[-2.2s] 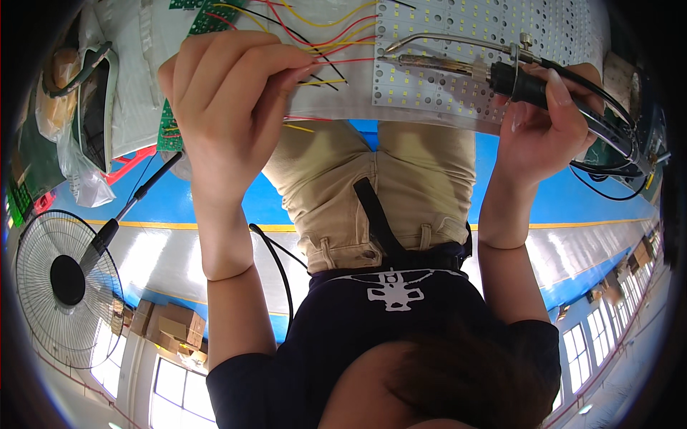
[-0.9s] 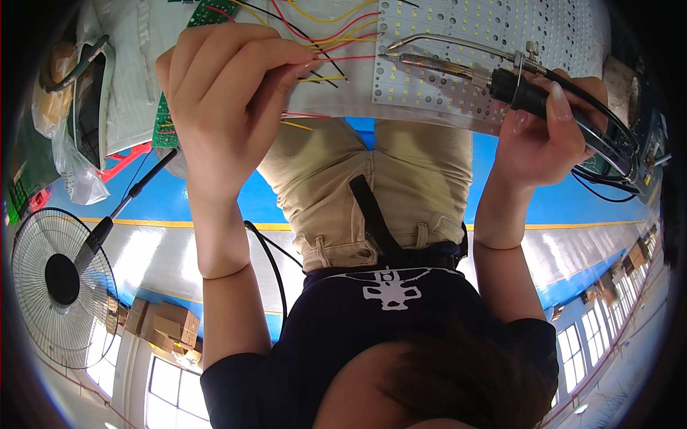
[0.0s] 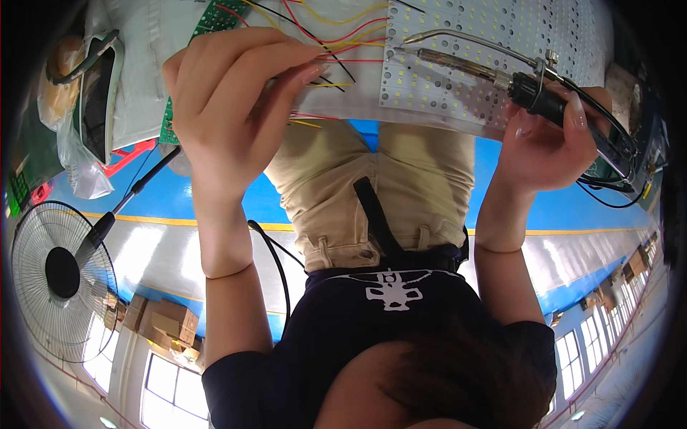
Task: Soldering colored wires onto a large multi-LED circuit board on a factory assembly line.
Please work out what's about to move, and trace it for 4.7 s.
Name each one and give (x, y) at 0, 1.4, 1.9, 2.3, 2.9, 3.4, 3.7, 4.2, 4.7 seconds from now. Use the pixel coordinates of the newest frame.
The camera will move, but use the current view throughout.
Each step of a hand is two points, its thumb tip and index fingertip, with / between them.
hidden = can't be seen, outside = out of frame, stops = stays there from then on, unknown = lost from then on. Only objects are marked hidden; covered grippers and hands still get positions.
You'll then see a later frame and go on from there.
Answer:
soldering iron with solder feed tube: (536, 95) (528, 92) (523, 89) (529, 92) (527, 90) (525, 90) (527, 89) (528, 88) (525, 92)
green circuit board strip: (191, 60) (204, 45) (203, 28) (210, 10) stops
yellow wire: hidden hidden (283, 45) (283, 45) (283, 45) (283, 45) (283, 45) (283, 45) (349, 62)
red wire: hidden hidden hidden hidden hidden (324, 69) (321, 99) stops
left hand: (294, 70)/(299, 58) (181, 84)/(176, 88) (184, 53)/(180, 61) (171, 64)/(163, 63) (254, 68)/(246, 58) (270, 78)/(273, 67) (274, 87)/(286, 69) (293, 87)/(314, 72) (317, 79)/(328, 58)
right hand: (562, 98)/(560, 92) (554, 90)/(554, 86) (550, 89)/(544, 86) (553, 91)/(555, 90) (557, 88)/(552, 85) (556, 86)/(547, 82) (560, 90)/(554, 87) (564, 89)/(554, 84) (556, 87)/(552, 88)

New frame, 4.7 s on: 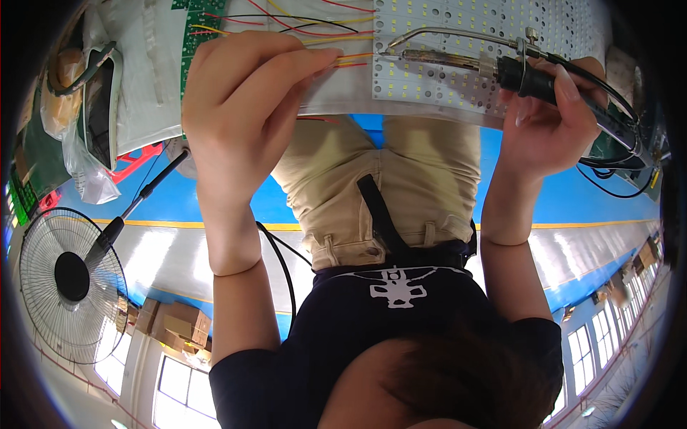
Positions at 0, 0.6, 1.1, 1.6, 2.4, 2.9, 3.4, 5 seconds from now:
left hand: (312, 76)/(320, 54) (296, 69)/(323, 56) (298, 66)/(322, 53) (301, 66)/(322, 53) (306, 67)/(328, 54) (319, 67)/(338, 52) unknown
right hand: (554, 71)/(551, 73) (564, 81)/(548, 66) (569, 84)/(558, 75) (545, 75)/(548, 58) (543, 75)/(550, 82) (538, 78)/(551, 85) (538, 80)/(551, 83) (529, 73)/(537, 69)

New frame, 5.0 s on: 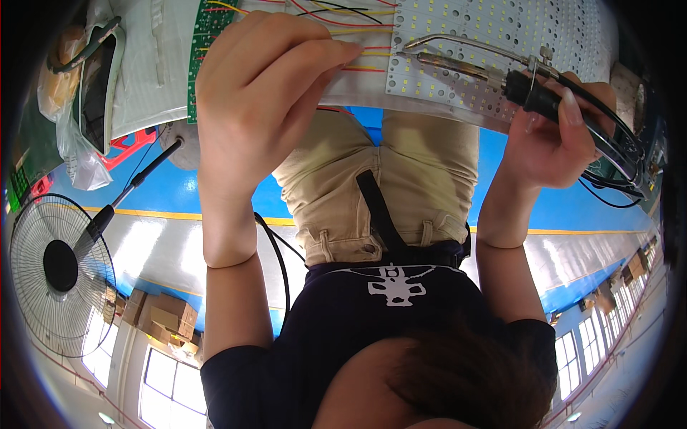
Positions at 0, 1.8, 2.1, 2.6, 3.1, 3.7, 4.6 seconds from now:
yellow wire: (365, 54) (367, 55) (367, 55) (325, 50) stops
red wire: (360, 70) (360, 70) (360, 70) (360, 70) (360, 70) (339, 64) (341, 71)
left hand: (326, 62)/(349, 45) (335, 61)/(360, 44) (337, 58)/(361, 44) (215, 80)/(211, 69) (210, 77)/(208, 64) (301, 63)/(298, 47) (314, 70)/(318, 64)

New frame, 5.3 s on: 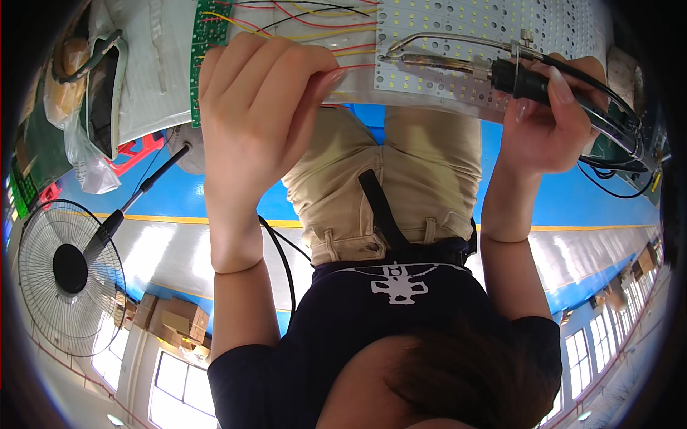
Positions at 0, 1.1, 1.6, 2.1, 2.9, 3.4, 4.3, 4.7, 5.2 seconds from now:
red wire: (350, 66) (353, 68) (353, 70) (354, 69) (354, 69) (326, 67) stops
yellow wire: (298, 66) (298, 66) (298, 66) (298, 66) (298, 66) (298, 66) (315, 77) (323, 85) (321, 85)
left hand: (320, 68)/(323, 69) (324, 72)/(327, 71) (332, 77)/(330, 73) (322, 73)/(328, 71) (325, 71)/(328, 70) (245, 82)/(230, 69) (282, 79)/(280, 68) (291, 85)/(288, 80) (286, 87)/(288, 82)
right hand: (526, 72)/(543, 61) (539, 76)/(546, 61) (539, 77)/(548, 61) (540, 74)/(546, 58) (534, 70)/(547, 61) (560, 77)/(558, 74) (549, 74)/(549, 66) (554, 79)/(554, 64) (564, 81)/(547, 67)

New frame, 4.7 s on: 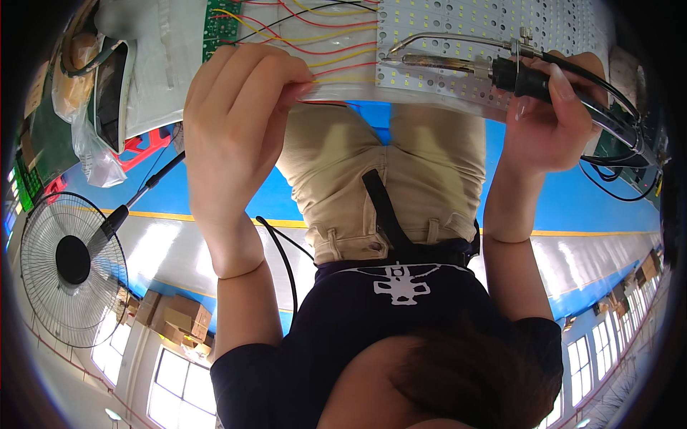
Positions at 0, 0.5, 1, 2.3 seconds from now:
yellow wire: (327, 83) (324, 82) (335, 77) (339, 73)
left hand: (296, 82)/(293, 77) (291, 84)/(293, 79) (299, 90)/(307, 82) (303, 101)/(310, 79)

